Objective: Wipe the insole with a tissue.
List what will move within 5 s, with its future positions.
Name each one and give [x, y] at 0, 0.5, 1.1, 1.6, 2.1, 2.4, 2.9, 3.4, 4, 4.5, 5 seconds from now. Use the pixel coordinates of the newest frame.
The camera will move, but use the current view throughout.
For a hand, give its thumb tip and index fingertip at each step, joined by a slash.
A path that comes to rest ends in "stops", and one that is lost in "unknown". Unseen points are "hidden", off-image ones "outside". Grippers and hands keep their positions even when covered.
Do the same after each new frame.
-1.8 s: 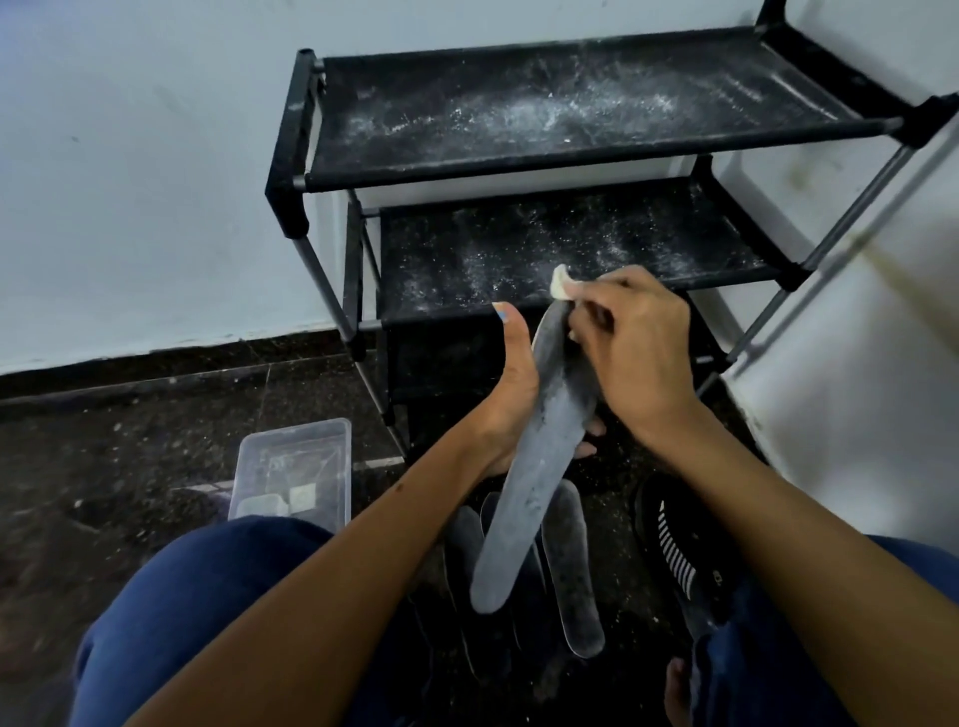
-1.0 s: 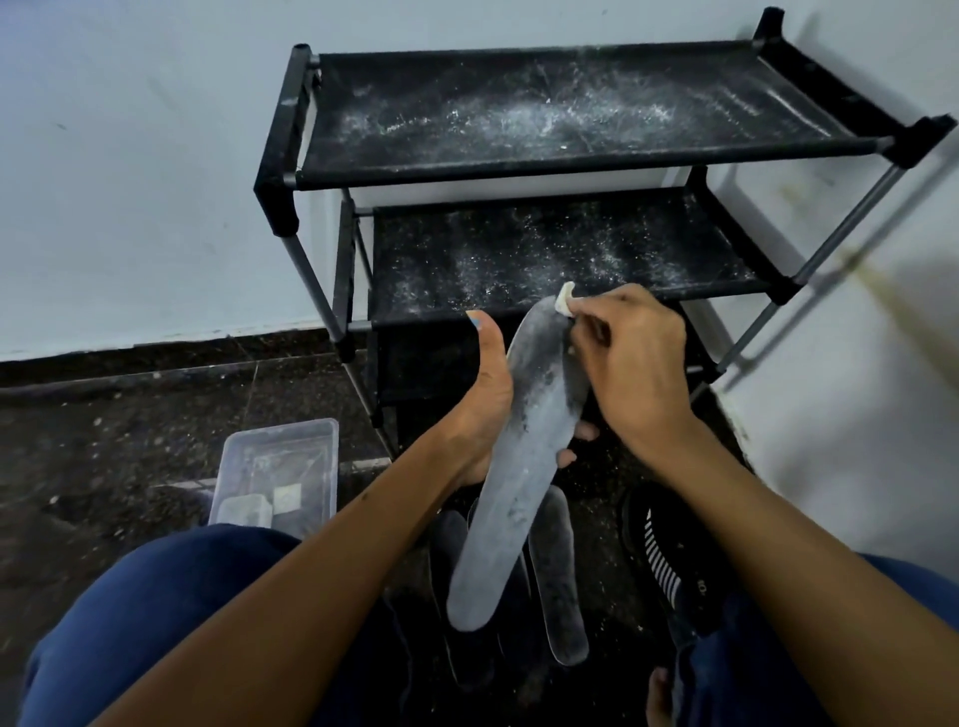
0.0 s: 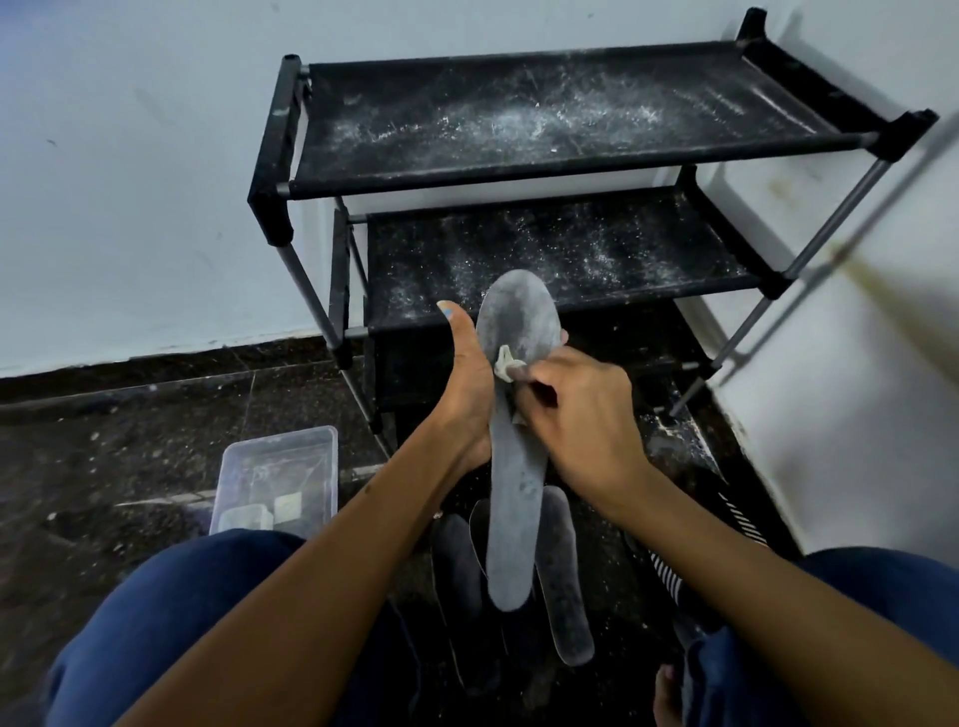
light grey insole: [514, 436] [531, 426] [536, 441] [532, 429] [525, 427] [544, 437] [546, 422] [545, 426] [538, 405] [525, 401] [539, 401]
crumpled white tissue: [508, 364] [523, 351] [570, 306] [561, 318] [518, 374] [549, 329] [527, 336] [512, 348] [504, 360] [516, 358] [539, 329]
left hand: [453, 299]/[577, 341] [469, 288]/[576, 324] [502, 301]/[604, 353] [480, 292]/[593, 344] [470, 300]/[564, 328] [478, 301]/[580, 340] [499, 309]/[585, 349] [502, 315]/[580, 347] [483, 308]/[567, 337] [468, 304]/[552, 330] [502, 302]/[580, 340]
right hand: [521, 380]/[513, 372] [536, 366]/[530, 354] [585, 324]/[580, 306] [575, 335]/[570, 317] [532, 392]/[528, 390] [564, 348]/[555, 333] [546, 355]/[531, 326] [527, 364]/[513, 353] [525, 378]/[511, 365] [525, 374]/[522, 375] [553, 344]/[545, 336]

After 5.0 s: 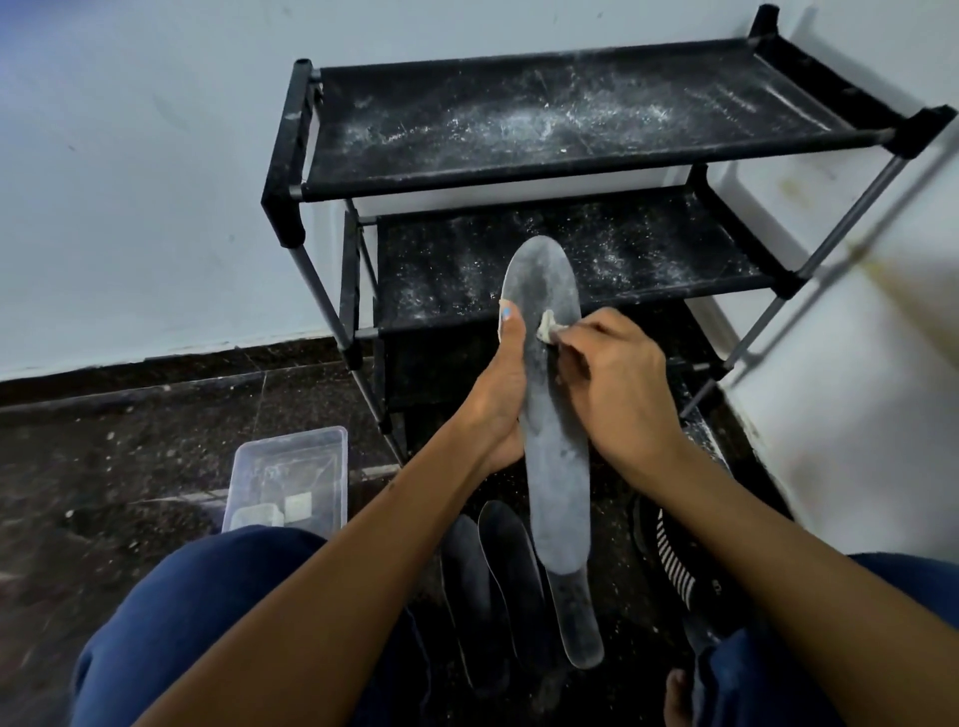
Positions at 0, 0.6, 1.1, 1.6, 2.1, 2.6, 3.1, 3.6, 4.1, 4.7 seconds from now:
light grey insole: [548, 400] [525, 380] [523, 382] [529, 360] [524, 345] [513, 337] [509, 340] [529, 334] [508, 325] [534, 336]
crumpled white tissue: [548, 328] [517, 387] [525, 376] [534, 349] [524, 354] [521, 371] [509, 378] [551, 375] [510, 407] [551, 345]
left hand: [512, 302]/[590, 340] [472, 297]/[553, 324] [468, 303]/[547, 330] [492, 296]/[568, 333] [450, 297]/[585, 327] [437, 299]/[580, 323] [436, 301]/[558, 318] [524, 322]/[556, 354] [495, 310]/[530, 323] [528, 328]/[557, 349]
right hand: [563, 344]/[555, 335] [523, 404]/[527, 406] [534, 392]/[533, 391] [549, 361]/[545, 357] [534, 372]/[530, 367] [525, 385]/[524, 388] [520, 394]/[517, 395] [559, 362]/[550, 350] [517, 428]/[516, 424] [558, 361]/[553, 344]

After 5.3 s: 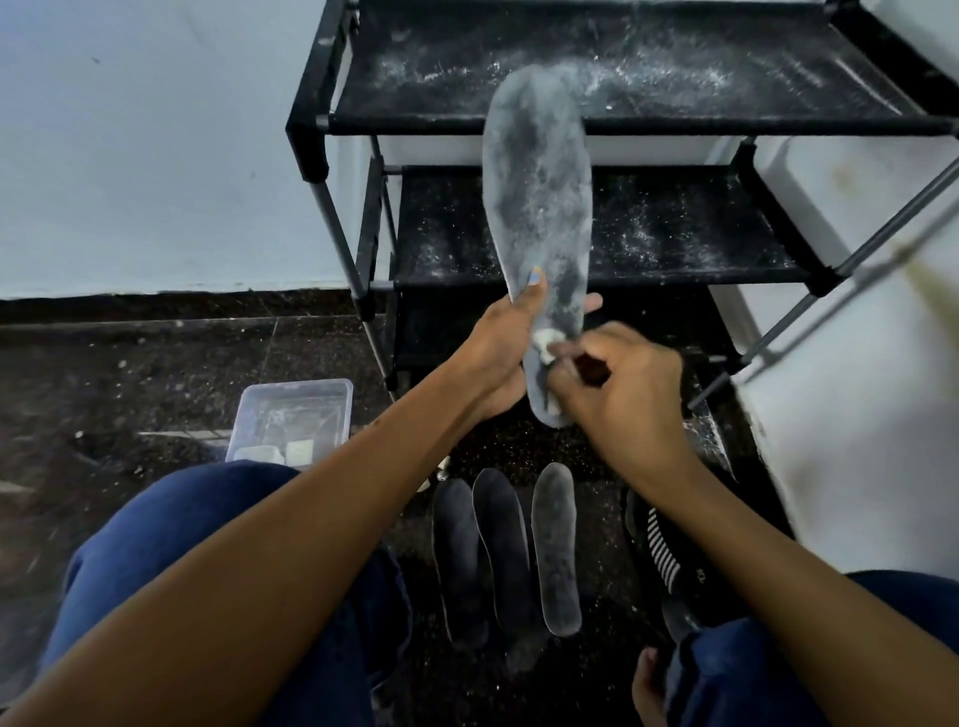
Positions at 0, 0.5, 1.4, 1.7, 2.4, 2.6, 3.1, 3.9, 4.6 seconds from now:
light grey insole: [545, 247] [553, 265] [543, 257] [528, 243] [529, 230] [534, 232] [521, 228] [502, 221] [513, 226]
crumpled white tissue: [547, 345] [556, 341] [524, 375] [544, 341] [567, 343] [546, 387] [554, 367] [546, 367] [589, 341]
left hand: [541, 274]/[581, 293] [548, 293]/[592, 321] [534, 285]/[590, 302] [538, 276]/[580, 303] [551, 294]/[585, 305] [552, 295]/[586, 307] [547, 289]/[579, 299] [536, 276]/[570, 283] [548, 285]/[577, 294]
right hand: [554, 361]/[552, 351] [563, 354]/[560, 349] [530, 388]/[524, 387] [559, 351]/[552, 332] [580, 355]/[577, 347] [552, 385]/[548, 373] [562, 388]/[558, 380] [562, 381]/[562, 382] [595, 355]/[597, 345]

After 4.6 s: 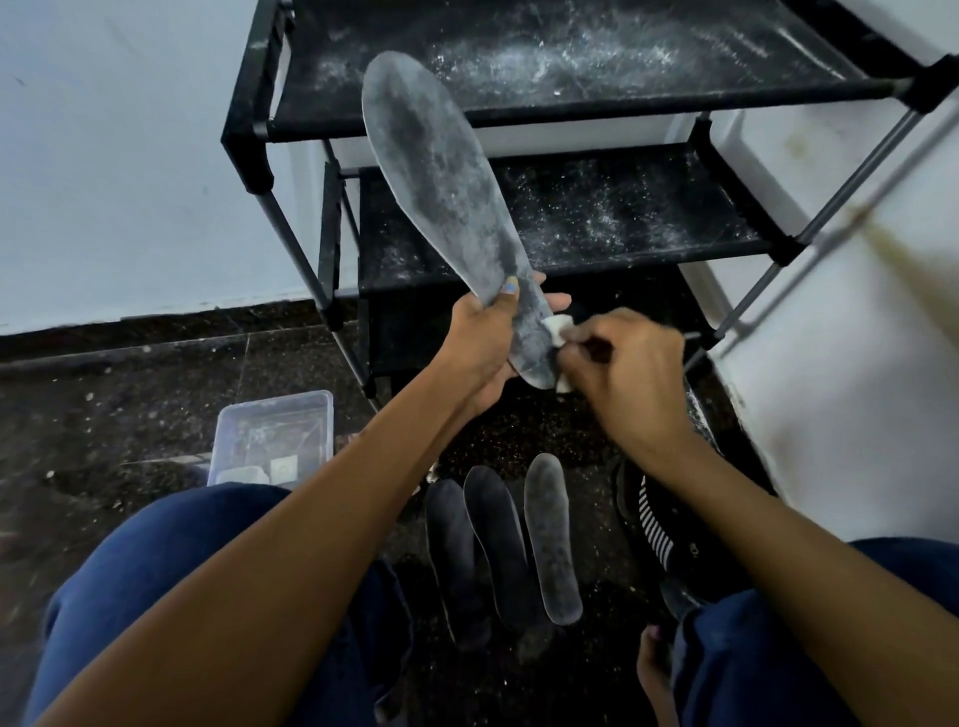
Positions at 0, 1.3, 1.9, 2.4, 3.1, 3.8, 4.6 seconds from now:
light grey insole: [470, 222] [506, 239] [526, 294] [566, 317] [550, 333] [577, 375] [577, 373]
crumpled white tissue: [557, 333] [565, 352] [526, 327] [547, 290] [523, 367] [573, 280] [554, 308]
left hand: [511, 279]/[542, 286] [535, 308]/[569, 298] [453, 233]/[574, 266] [495, 255]/[617, 289] [487, 261]/[594, 303] [551, 294]/[639, 355] [536, 260]/[650, 347]
right hand: [565, 346]/[566, 336] [554, 349]/[553, 331] [540, 336]/[536, 317] [560, 302]/[556, 286] [524, 374]/[518, 363] [586, 286]/[579, 267] [563, 315]/[556, 308]

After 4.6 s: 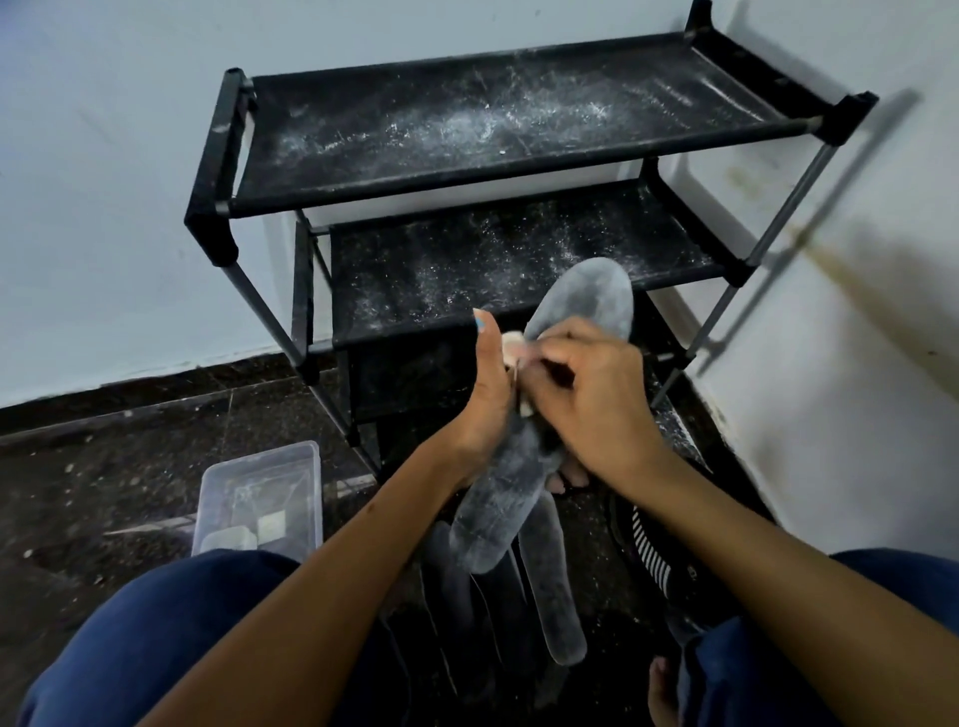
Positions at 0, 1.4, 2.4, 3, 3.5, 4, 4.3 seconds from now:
light grey insole: [539, 414] [525, 432] [512, 437] [506, 419] [511, 371] [519, 349] [508, 345]
crumpled white tissue: [514, 352] [513, 328] [534, 340] [515, 353] [502, 380] [522, 351] [507, 384]
left hand: [490, 311]/[608, 383] [500, 316]/[585, 354] [483, 316]/[566, 355] [467, 303]/[552, 346] [461, 293]/[547, 331] [478, 303]/[552, 344] [467, 301]/[544, 343]
right hand: [523, 358]/[516, 352] [530, 341]/[521, 322] [540, 356]/[530, 348] [523, 369]/[521, 363] [511, 390]/[511, 391] [536, 366]/[526, 353] [516, 395]/[512, 399]

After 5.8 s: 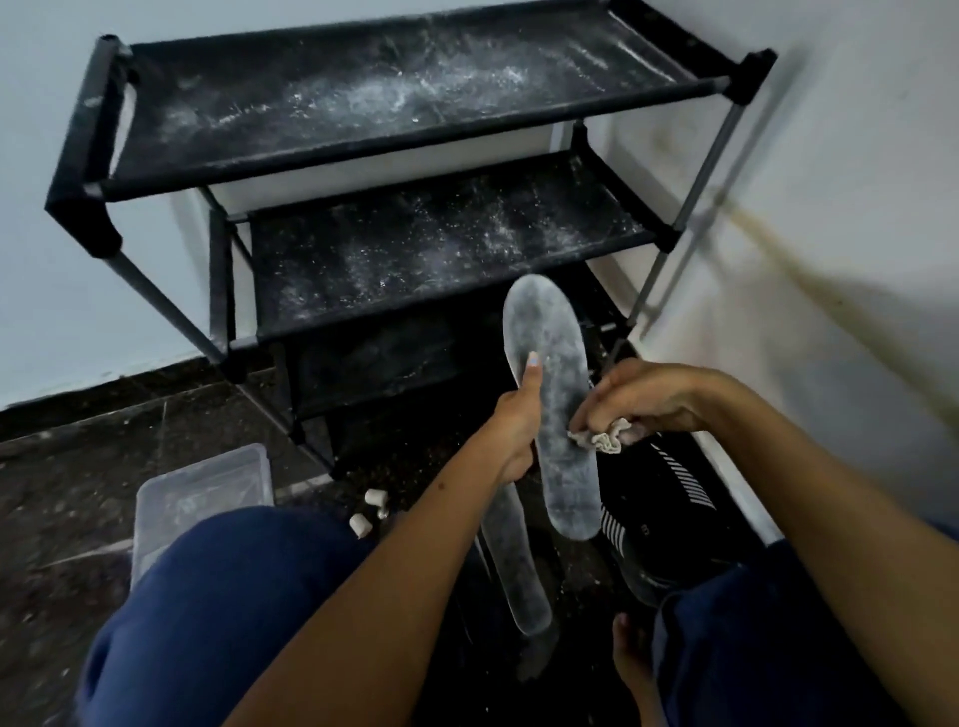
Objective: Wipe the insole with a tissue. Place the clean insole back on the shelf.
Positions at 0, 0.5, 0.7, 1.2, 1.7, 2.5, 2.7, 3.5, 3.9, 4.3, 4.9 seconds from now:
light grey insole: [557, 402] [556, 504] [557, 523] [562, 527] [555, 525] [508, 503] stops
crumpled white tissue: [605, 438] [577, 532] [573, 555] hidden hidden [196, 525] [189, 554] [185, 600] [177, 590] stops
left hand: [538, 349]/[557, 392] [536, 492]/[542, 497] [551, 513]/[553, 520] [549, 505]/[563, 534] [543, 494]/[538, 524] [174, 509]/[185, 511] [167, 550]/[181, 544] [168, 581]/[161, 583] [204, 505]/[200, 513] [377, 499]/[370, 514] [423, 600]/[394, 613]
right hand: [582, 435]/[574, 435] [563, 518]/[576, 511] [564, 524]/[574, 524] [582, 536]/[589, 544] [565, 526]/[574, 527] [203, 516]/[186, 510] [184, 539]/[186, 546] [170, 584]/[150, 592] [245, 515]/[236, 520] [426, 498]/[426, 510] [469, 569]/[491, 559]

